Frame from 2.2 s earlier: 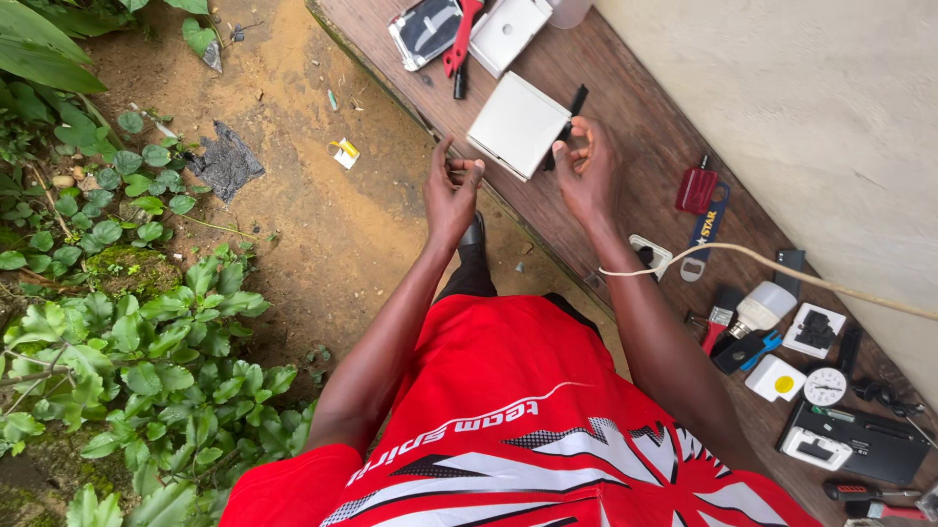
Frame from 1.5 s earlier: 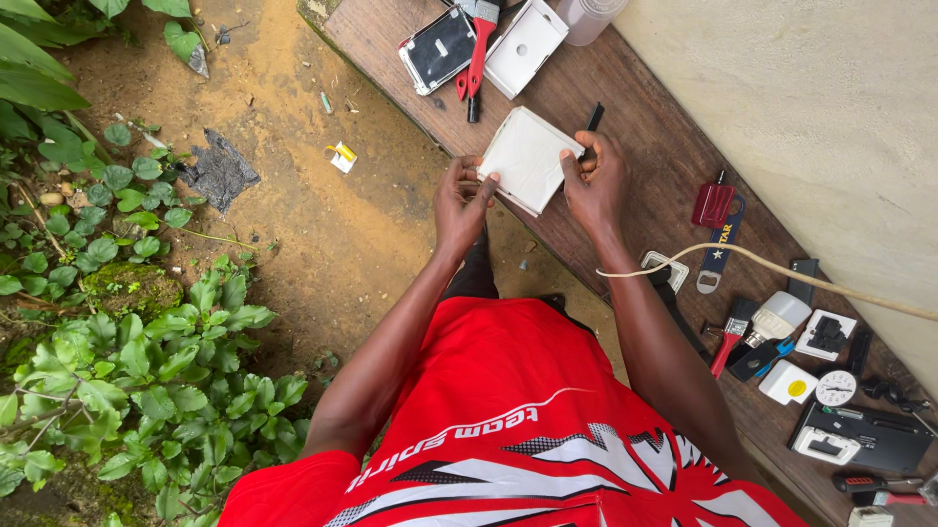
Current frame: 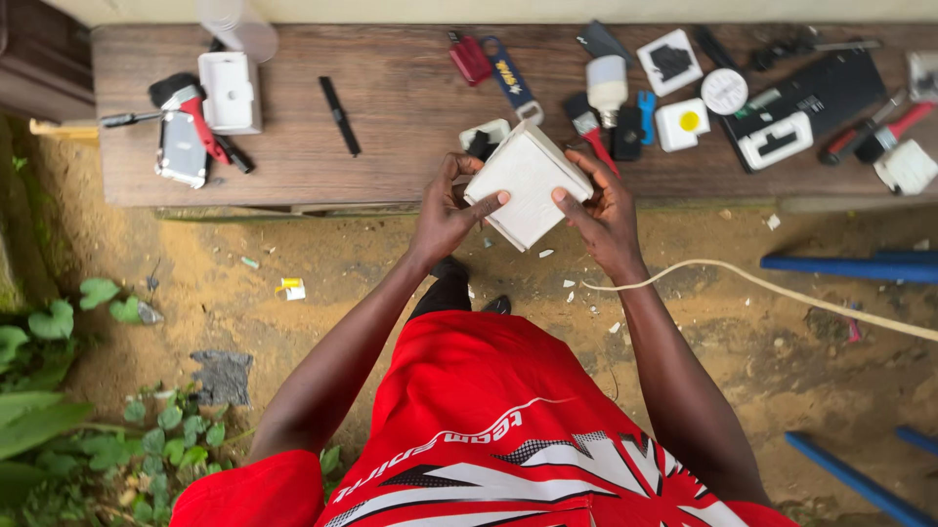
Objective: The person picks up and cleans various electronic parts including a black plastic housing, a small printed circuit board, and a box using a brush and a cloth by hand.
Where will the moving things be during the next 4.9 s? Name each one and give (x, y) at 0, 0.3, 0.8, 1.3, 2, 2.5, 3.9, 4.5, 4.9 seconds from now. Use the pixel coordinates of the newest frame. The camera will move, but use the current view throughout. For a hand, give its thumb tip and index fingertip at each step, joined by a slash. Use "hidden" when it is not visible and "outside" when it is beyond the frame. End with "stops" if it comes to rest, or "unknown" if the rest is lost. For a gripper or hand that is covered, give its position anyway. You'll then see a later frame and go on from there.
white cardboard box: (526, 184) (612, 245) (742, 311) (832, 318) outside outside outside outside outside
left hand: (503, 196)/(482, 169) (585, 244)/(566, 200) (722, 310)/(724, 268) (830, 295)/(829, 264) outside outside outside outside outside
right hand: (554, 193)/(569, 154) (650, 279)/(665, 242) (780, 355)/(789, 334) (872, 361)/(873, 352) outside outside outside outside outside

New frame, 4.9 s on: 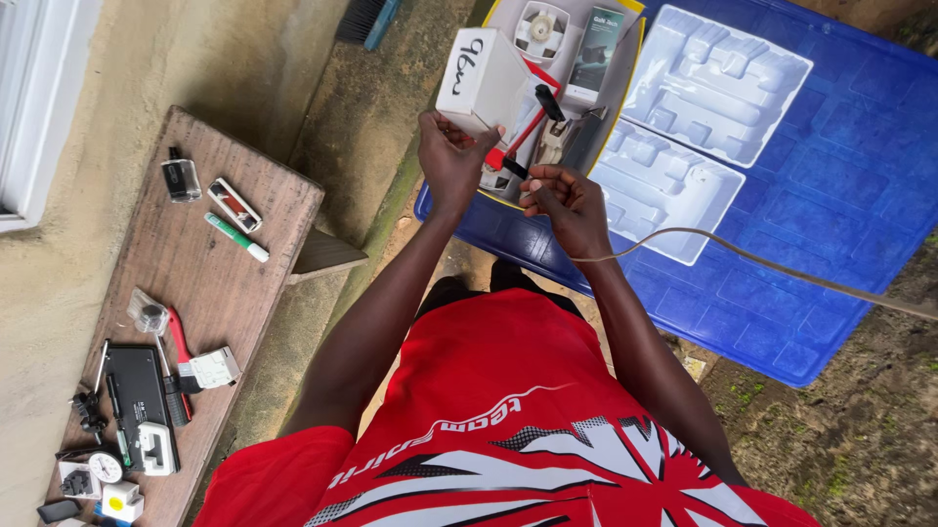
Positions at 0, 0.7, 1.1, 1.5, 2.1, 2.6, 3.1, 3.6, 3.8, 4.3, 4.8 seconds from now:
white cardboard box: (482, 82) (511, 71) (506, 62) (506, 62) (506, 62) (506, 62) (506, 62) hidden hidden hidden hidden
left hand: (500, 128)/(457, 118) (521, 114)/(482, 91) (506, 159)/(488, 141) (476, 192)/(461, 176) (387, 293)/(374, 286) (324, 454)/(314, 454) outside outside outside outside outside
right hand: (536, 181)/(532, 171) (555, 168)/(551, 161) (540, 172)/(536, 164) (502, 183)/(499, 175) (391, 266)/(390, 256) (333, 431)/(334, 419) outside outside outside outside outside

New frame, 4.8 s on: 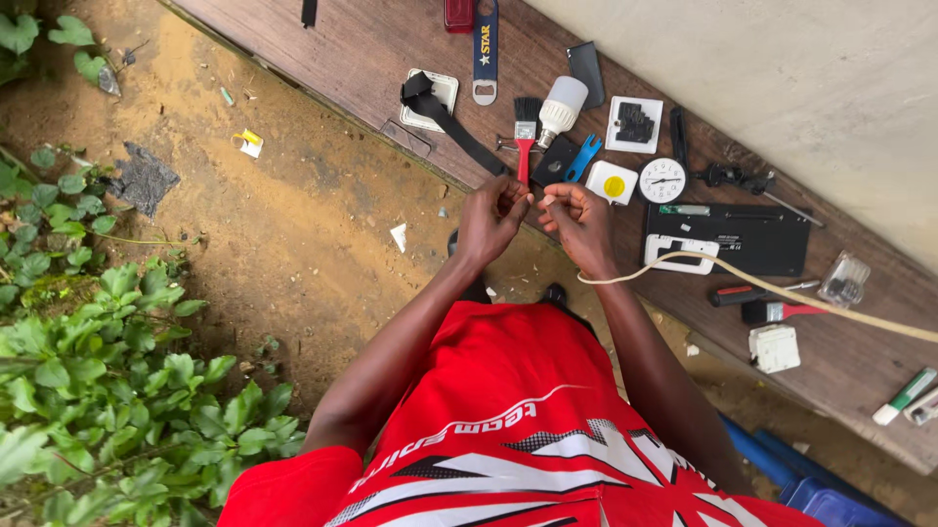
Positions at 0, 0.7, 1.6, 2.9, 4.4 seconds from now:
small black plastic housing: (555, 161) (555, 161) (552, 162) (550, 193) (635, 512)
left hand: (530, 198)/(523, 194) (542, 187)/(537, 181) (510, 188)/(508, 185) (526, 205)/(516, 183) (625, 517)/(635, 506)
right hand: (549, 200)/(546, 193) (556, 193)/(586, 149) (542, 193)/(575, 132) (534, 225)/(578, 167) outside

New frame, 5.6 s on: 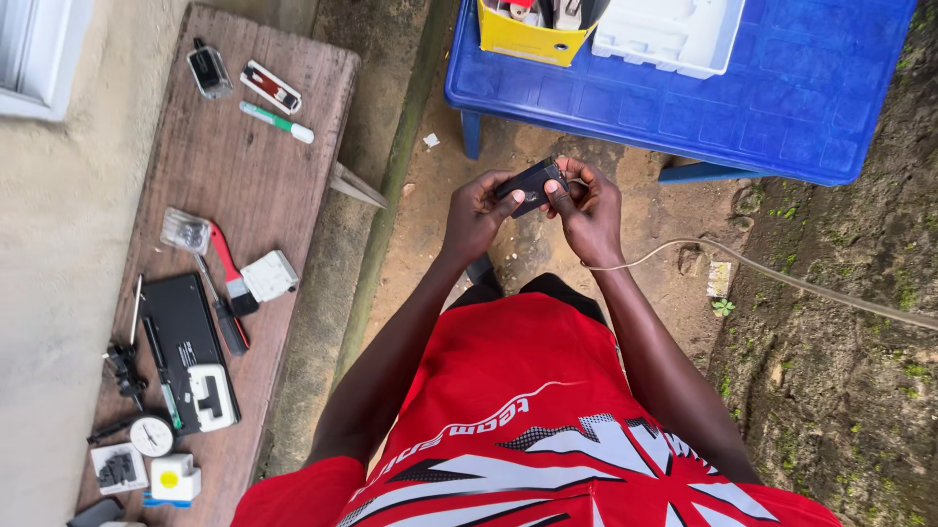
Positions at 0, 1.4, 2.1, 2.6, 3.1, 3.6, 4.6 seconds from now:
small black plastic housing: (531, 187) (620, 13) outside outside outside outside outside
left hand: (519, 196)/(518, 180) (596, 8)/outside outside outside outside outside outside
right hand: (549, 185)/(556, 163) (633, 25)/(627, 26) outside outside outside outside outside

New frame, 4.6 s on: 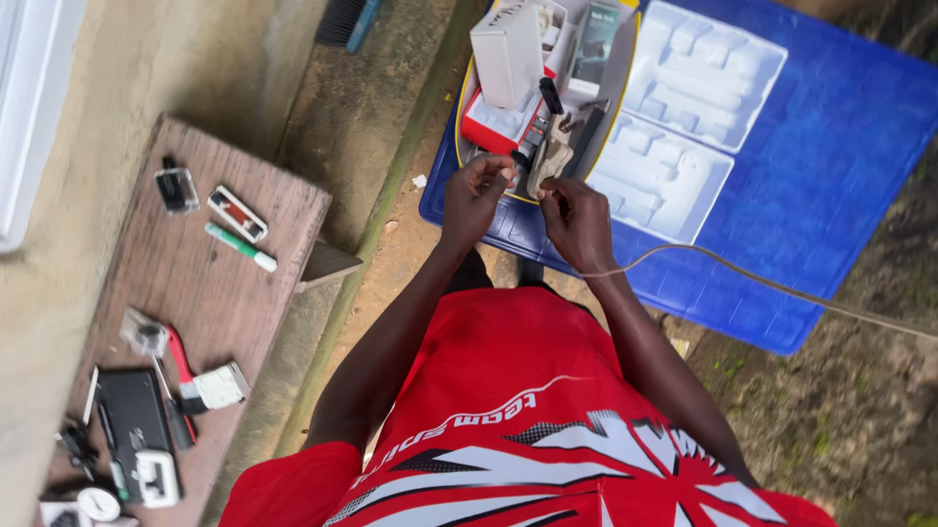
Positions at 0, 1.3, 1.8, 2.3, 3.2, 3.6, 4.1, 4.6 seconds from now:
left hand: (508, 172)/(511, 162) (419, 363)/(413, 354) (336, 469)/(330, 460) outside (191, 489)/(193, 480) (161, 480)/(160, 472) (137, 490)/(139, 478) (139, 508)/(141, 494)
right hand: (542, 193)/(543, 187) (435, 369)/(431, 361) (349, 479)/(346, 472) outside (174, 467)/(169, 457) (179, 444)/(184, 434) (159, 450)/(163, 426) (157, 460)/(162, 451)

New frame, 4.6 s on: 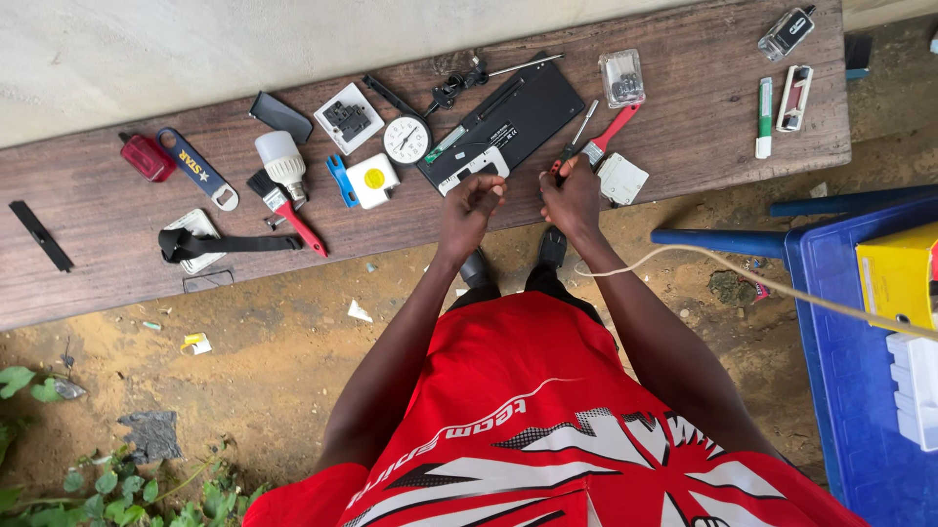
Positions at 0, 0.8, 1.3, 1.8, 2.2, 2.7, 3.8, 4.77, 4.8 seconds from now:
black and red screwdriver: (569, 151) (541, 197) (627, 262) (750, 376) (823, 434) (916, 444) outside (934, 372) (934, 372)
left hand: (497, 189)/(502, 181) (527, 209)/(528, 197) (637, 258)/(641, 254) (770, 381)/(769, 375) (851, 435)/(845, 429) outside outside outside outside
right hand: (542, 174)/(562, 173) (552, 233)/(555, 196) (645, 296)/(644, 271) (762, 418)/(770, 399) (836, 472)/(849, 457) (929, 474)/outside outside outside outside

